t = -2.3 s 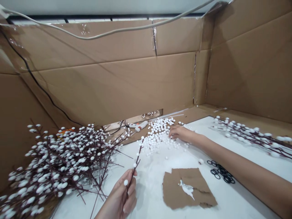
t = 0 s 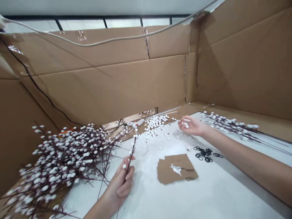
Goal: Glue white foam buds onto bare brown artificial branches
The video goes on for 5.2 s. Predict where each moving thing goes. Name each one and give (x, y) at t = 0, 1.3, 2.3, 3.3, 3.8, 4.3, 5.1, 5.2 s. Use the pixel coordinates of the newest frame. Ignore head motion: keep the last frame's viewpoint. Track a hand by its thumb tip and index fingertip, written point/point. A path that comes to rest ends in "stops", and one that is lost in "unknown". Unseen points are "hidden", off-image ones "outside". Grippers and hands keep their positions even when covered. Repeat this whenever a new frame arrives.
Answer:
brown artificial branch with white buds: (130, 159) (142, 162) (153, 159) (154, 163) (154, 162) (156, 163) (155, 162) (153, 161)
small cardboard glue applicator strip: hidden (187, 168) (177, 155) (178, 158) (180, 160) stops
left hand: (128, 158)/(133, 162) (145, 175)/(146, 159) (154, 171)/(156, 163) (155, 174)/(157, 167) (155, 173)/(158, 167) (157, 174)/(158, 169) (156, 173)/(157, 166) (155, 171)/(155, 164)
right hand: (179, 117)/(182, 120) (189, 154)/(188, 157) (178, 154)/(186, 160) (179, 159)/(190, 162) (181, 159)/(191, 162) unknown

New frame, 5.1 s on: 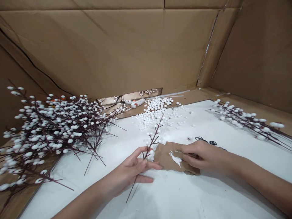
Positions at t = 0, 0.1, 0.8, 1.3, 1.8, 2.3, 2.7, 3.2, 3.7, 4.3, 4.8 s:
brown artificial branch with white buds: (150, 148) (148, 146) (152, 141) (151, 138) (162, 135) (156, 130) (157, 131) (155, 132) (155, 132) (161, 134) (157, 132)
small cardboard glue applicator strip: (180, 150) (180, 150) (180, 148) (181, 146) (179, 133) (165, 134) (167, 134) (170, 131) (172, 130) (180, 119) (179, 121)
left hand: (149, 160)/(151, 151) (148, 158)/(149, 149) (146, 154)/(148, 166) (148, 149)/(151, 161) (158, 142)/(155, 153) (153, 137)/(153, 150) (155, 139)/(153, 151) (153, 137)/(153, 149) (152, 137)/(152, 150) (155, 140)/(153, 155) (152, 144)/(146, 150)
right hand: (185, 157)/(194, 163) (184, 155)/(195, 160) (181, 150)/(191, 156) (181, 146)/(193, 153) (179, 131)/(190, 141) (167, 137)/(175, 141) (168, 136)/(176, 142) (170, 134)/(180, 138) (173, 132)/(182, 136) (179, 120)/(187, 127) (179, 124)/(188, 129)

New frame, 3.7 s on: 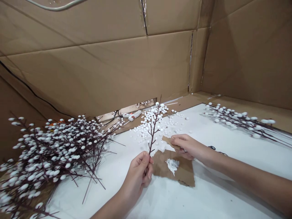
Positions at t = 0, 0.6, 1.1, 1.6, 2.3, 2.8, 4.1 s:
brown artificial branch with white buds: (151, 145) (157, 146) (153, 144) (155, 147) (155, 144) (154, 144) (157, 145)
small cardboard glue applicator strip: (167, 141) (173, 129) (172, 131) (175, 134) (173, 134) (173, 130) (174, 135)
left hand: (149, 151)/(151, 164) (151, 154)/(152, 170) (149, 158)/(145, 166) (151, 161)/(146, 167) (150, 159)/(146, 166) (150, 158)/(146, 166) (151, 157)/(147, 167)
right hand: (169, 142)/(178, 146) (173, 130)/(181, 136) (173, 133)/(182, 137) (173, 135)/(182, 139) (171, 134)/(181, 139) (172, 131)/(181, 136) (171, 132)/(181, 139)

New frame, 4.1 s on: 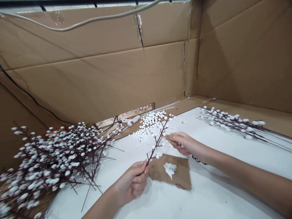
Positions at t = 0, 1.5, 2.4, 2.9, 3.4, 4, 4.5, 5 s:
brown artificial branch with white buds: (154, 149) (151, 145) (151, 144) (149, 143) (151, 146) (154, 149) (153, 147) (152, 146)
small cardboard glue applicator strip: (170, 139) (175, 131) (176, 133) (176, 131) (179, 124) (181, 118) stops
handful of white foam buds: (182, 146) (187, 139) (187, 139) (187, 138) (189, 135) hidden hidden hidden
left hand: (148, 161)/(145, 172) (145, 155)/(144, 165) (145, 156)/(143, 166) (143, 154)/(143, 163) (144, 154)/(144, 167) (145, 156)/(144, 169) (145, 154)/(143, 167) (144, 154)/(143, 166)
right hand: (167, 136)/(176, 143) (174, 129)/(180, 135) (174, 131)/(180, 135) (174, 130)/(180, 135) (177, 125)/(184, 129) (180, 118)/(188, 125) stops

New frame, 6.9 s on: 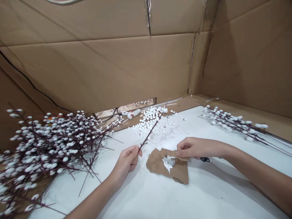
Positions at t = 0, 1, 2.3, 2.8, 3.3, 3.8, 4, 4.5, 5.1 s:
brown artificial branch with white buds: (146, 139) (151, 146) (146, 146) (144, 146) (146, 147) (148, 149) (149, 150) (149, 152) (149, 149)
small cardboard glue applicator strip: (176, 155) (178, 161) hidden hidden hidden hidden hidden hidden hidden
handful of white foam buds: hidden (185, 143) (162, 162) (159, 156) (158, 156) (160, 157) stops
single white foam bud: hidden hidden (153, 150) (151, 157) (151, 159) (152, 160) (151, 161) (152, 164) (150, 160)
left hand: (140, 145)/(140, 157) (144, 154)/(148, 162) (147, 159)/(146, 169) (145, 160)/(145, 172) (146, 160)/(144, 173) (148, 164)/(145, 176) (149, 166)/(145, 179) (149, 167)/(143, 181) (146, 161)/(148, 177)
right hand: (177, 156)/(189, 159) (178, 133)/(183, 138) (153, 147)/(157, 152) (147, 163)/(158, 156) (148, 163)/(156, 156) (147, 164)/(153, 156) (147, 165)/(153, 151) (148, 169)/(152, 153) (148, 162)/(153, 148)

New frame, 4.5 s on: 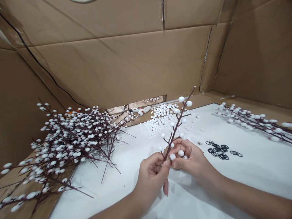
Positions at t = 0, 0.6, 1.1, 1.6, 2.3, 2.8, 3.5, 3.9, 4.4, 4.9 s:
brown artificial branch with white buds: (170, 145) (168, 143) (168, 144) (169, 145) (163, 148) (157, 150) (164, 149) (163, 149) (169, 149) (171, 150)
handful of white foam buds: (182, 153) (182, 152) (181, 152) (181, 154) (179, 156) (195, 150) (190, 149) (189, 154) (181, 152) (179, 154)
single white foam bud: (172, 157) (172, 153) (170, 153) (171, 155) (166, 160) (164, 162) (162, 165) (161, 167) hidden hidden
left hand: (172, 159)/(165, 173) (166, 154)/(168, 169) (166, 154)/(166, 169) (167, 157)/(166, 171) (161, 144)/(157, 141) (162, 141)/(154, 141) (165, 148)/(160, 143) (165, 151)/(162, 148) (169, 152)/(167, 157) (171, 154)/(171, 158)
right hand: (170, 161)/(171, 147) (172, 154)/(172, 142) (170, 151)/(169, 153) (171, 153)/(173, 156) (166, 159)/(165, 160) (184, 138)/(179, 143) (183, 130)/(180, 140) (181, 136)/(181, 147) (175, 144)/(178, 148) (177, 148)/(178, 150)

